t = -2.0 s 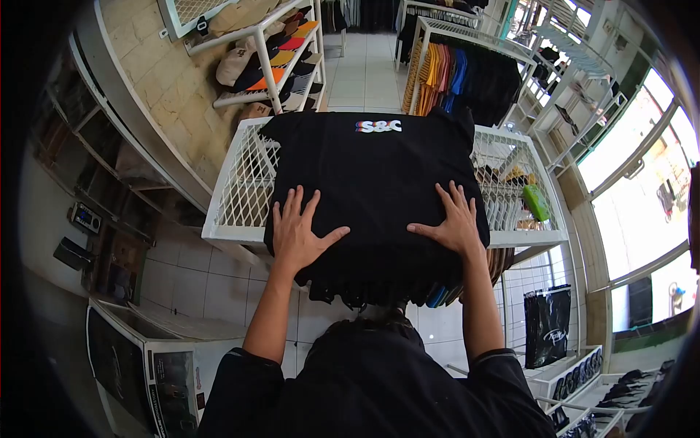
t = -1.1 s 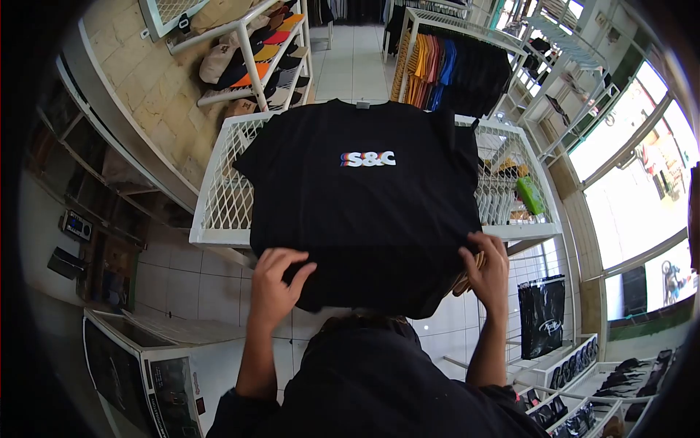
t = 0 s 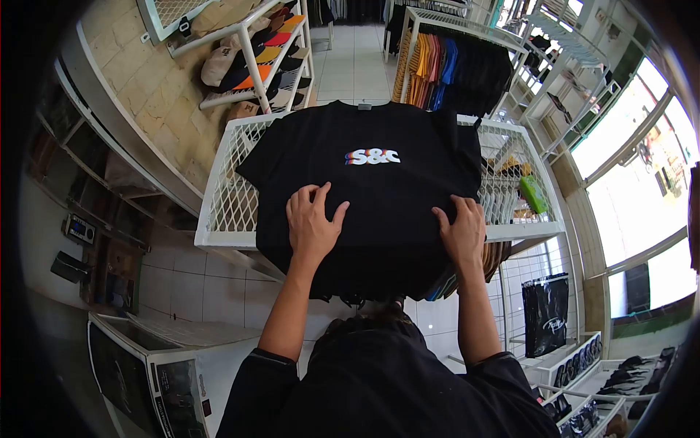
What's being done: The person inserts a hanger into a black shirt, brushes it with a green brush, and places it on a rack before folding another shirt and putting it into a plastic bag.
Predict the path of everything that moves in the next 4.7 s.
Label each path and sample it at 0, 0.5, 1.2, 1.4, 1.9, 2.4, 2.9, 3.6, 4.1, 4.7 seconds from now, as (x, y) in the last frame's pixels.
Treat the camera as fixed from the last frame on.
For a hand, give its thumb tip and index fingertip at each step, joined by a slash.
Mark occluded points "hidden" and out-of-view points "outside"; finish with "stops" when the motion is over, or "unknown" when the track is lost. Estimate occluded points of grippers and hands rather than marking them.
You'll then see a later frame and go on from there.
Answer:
black T-shirt with white S&C lettering: (370, 197) (366, 194) (366, 194) (366, 194) (358, 164) (340, 197) (289, 259) (286, 287) (365, 297) (409, 326)
white hanger with red label: hidden hidden (367, 106) (365, 111) (354, 66) (318, 41) (213, 106) (192, 164) (365, 188) (481, 251)
left hand: (344, 203)/(326, 186) (344, 204)/(327, 182) (343, 209)/(329, 184) (344, 210)/(329, 185) (340, 175)/(325, 157) (294, 67)/(277, 61) (200, 150)/(182, 145) (194, 221)/(175, 215) (359, 279)/(320, 246) (442, 308)/(425, 288)
right hand: (439, 209)/(453, 201) (427, 194)/(445, 174) (371, 110)/(379, 109) (363, 81)/(368, 84) (353, 22)/(356, 23) (337, 33)/(345, 28) (231, 167)/(273, 159) (253, 246)/(281, 238) (424, 249)/(437, 223) (492, 318)/(506, 336)

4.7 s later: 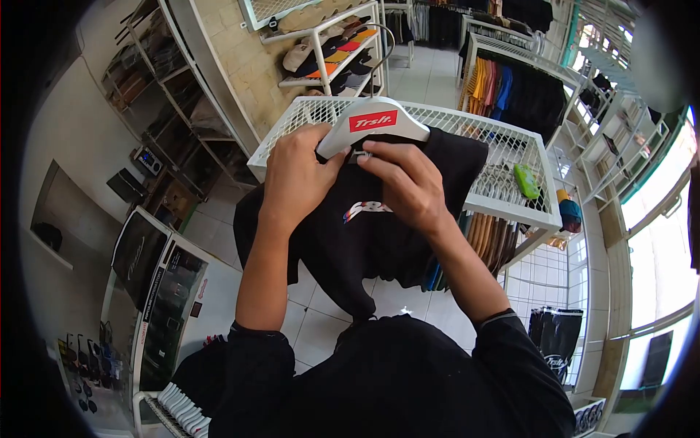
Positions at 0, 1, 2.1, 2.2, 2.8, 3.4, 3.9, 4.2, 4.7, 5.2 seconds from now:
black T-shirt with white S&C lettering: (361, 228) (410, 230) (262, 285) (253, 289) (226, 277) (222, 272) (228, 269) (234, 264) (212, 263) (217, 258)
white hanger with red label: (373, 122) (406, 151) (186, 264) (181, 266) (163, 256) (163, 261) (173, 257) (184, 264) (198, 268) (201, 265)
green brush: (526, 181) (526, 181) (315, 184) (272, 198) (211, 223) (243, 193) (213, 202) (237, 181) (205, 212) (231, 195)
left hand: (344, 149)/(336, 134) (410, 162)/(393, 136) (189, 251)/(196, 266) (181, 254)/(189, 269) (164, 244)/(171, 254) (163, 250)/(168, 261) (182, 254)/(178, 250) (186, 269)/(178, 250) (195, 274)/(194, 254) (197, 272)/(197, 254)
right hand: (381, 171)/(365, 156) (467, 192)/(469, 170) (305, 194)/(326, 168) (268, 216)/(285, 177) (222, 235)/(217, 205) (242, 203)/(253, 175) (221, 213)/(221, 180) (241, 187)/(247, 163) (216, 223)/(209, 197) (239, 205)/(238, 182)

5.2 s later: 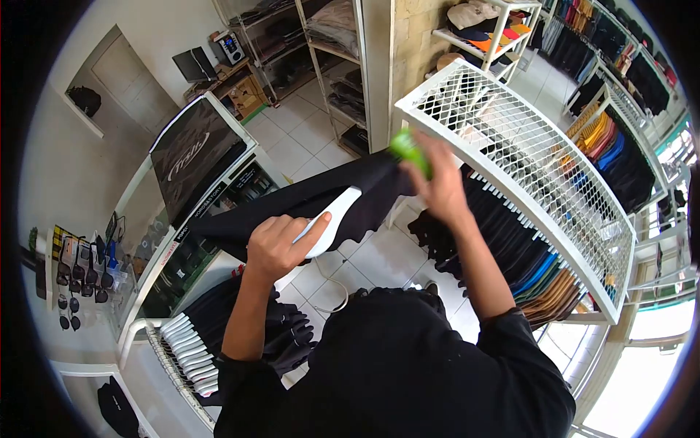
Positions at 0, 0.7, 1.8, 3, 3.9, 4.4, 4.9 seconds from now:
black T-shirt with white S&C lettering: (317, 203) (335, 250) (326, 203) (344, 218) (326, 198) (353, 196) (396, 208)
white hanger with red label: (323, 228) (311, 198) (280, 175) (290, 196) (346, 219) (356, 218) (368, 186)
green brush: (410, 153) (405, 210) (402, 132) (438, 139) (399, 160) (465, 142) (526, 144)
left hand: (309, 232)/(326, 213) (331, 217)/(310, 191) (278, 162)/(295, 174) (311, 196)/(307, 184) (333, 221)/(357, 203) (341, 222)/(364, 205) (376, 192)/(374, 180)
right hand: (405, 166)/(417, 137) (404, 236)/(395, 193) (387, 137)/(420, 114) (428, 144)/(452, 124) (400, 172)/(411, 133) (457, 147)/(477, 128) (521, 145)/(536, 135)

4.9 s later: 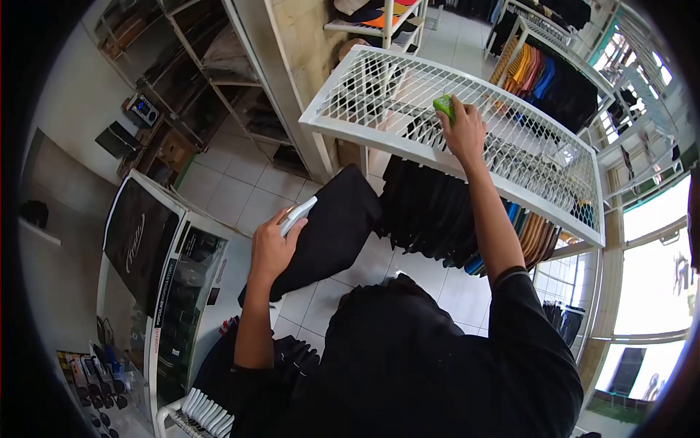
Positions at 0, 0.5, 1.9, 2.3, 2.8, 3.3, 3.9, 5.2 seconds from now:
black T-shirt with white S&C lettering: (328, 230) (343, 233) (357, 199) (372, 206) (385, 208) (388, 197) hidden hidden
white hanger with red label: (294, 218) (340, 189) hidden hidden hidden hidden hidden hidden
black plastic Trslt bag: hidden (552, 340) (552, 340) (552, 340) (552, 340) (552, 340) (552, 340) (558, 320)
left hand: (303, 221)/(298, 209) (341, 206)/(335, 180) (367, 173)/(367, 164) (393, 182)/(394, 175) (398, 185)/(397, 177) (407, 235)/(409, 228) (512, 334)/(510, 329) (560, 324)/(557, 320)
right hand: (440, 113)/(453, 96) (419, 184)/(424, 174) (357, 183)/(368, 174) (398, 197)/(413, 182) (403, 203)/(417, 185) (433, 270)/(450, 262) (527, 348)/(530, 347) (553, 337)/(555, 337)

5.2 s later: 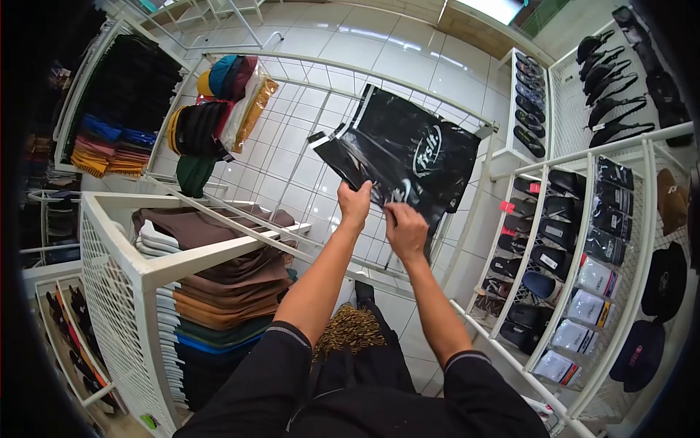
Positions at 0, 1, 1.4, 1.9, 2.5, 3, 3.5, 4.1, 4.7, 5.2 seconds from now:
green brush: (148, 420) (148, 420) (148, 420) (148, 419) (108, 335) (110, 325) stops
black plastic Trslt bag: (366, 166) (167, 427) outside outside (166, 437) (166, 437) (169, 436) (150, 435) (143, 414) (144, 417)
left hand: (370, 177)/(363, 176) outside outside outside (168, 429)/(155, 420) outside outside outside outside outside
right hand: (387, 212)/(389, 208) (189, 431)/(183, 424) outside/(152, 437) (157, 422)/(143, 417) (122, 343)/(103, 328) (125, 396)/(112, 388) (131, 407)/(120, 396) (123, 402)/(119, 395) (135, 379)/(136, 371) (134, 383)/(130, 372)

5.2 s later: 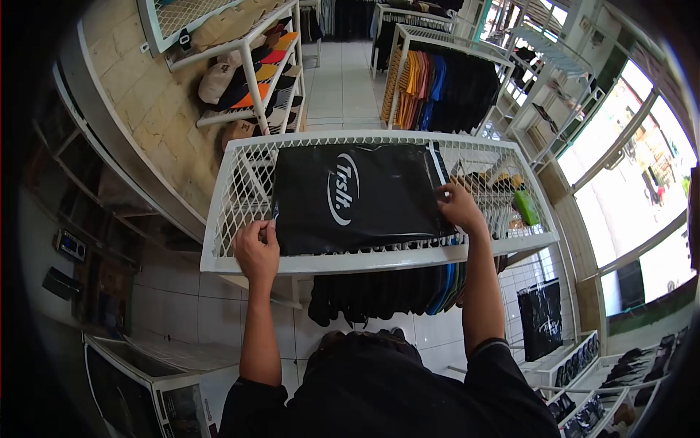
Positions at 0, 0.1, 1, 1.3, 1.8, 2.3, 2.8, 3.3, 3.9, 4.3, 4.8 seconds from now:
black plastic Trslt bag: (361, 197) (358, 197) (353, 201) (299, 211) (254, 223) (275, 217) (313, 217) (328, 225) (329, 230) (319, 231) (330, 274)
folded black T-shirt with blue oval logo: hidden hidden (452, 191) (437, 193) stops
left hand: (272, 223)/(267, 228) (271, 224)/(267, 229) (246, 219)/(245, 221) (192, 222)/(196, 226) (221, 299)/(214, 296) (328, 325)/(331, 319) (306, 267)/(290, 246) (344, 173)/(338, 153) (267, 228)/(256, 214) (276, 271)/(262, 273) (275, 295)/(291, 305)
right hand: (434, 201)/(434, 194) (432, 204)/(434, 198) (483, 197)/(493, 192) (383, 250)/(390, 240) (326, 171)/(347, 148) (334, 272)/(356, 229) (406, 233)/(417, 216) (415, 234)/(422, 240) (431, 236)/(446, 228) (363, 190)/(384, 174) (368, 222)/(371, 224)

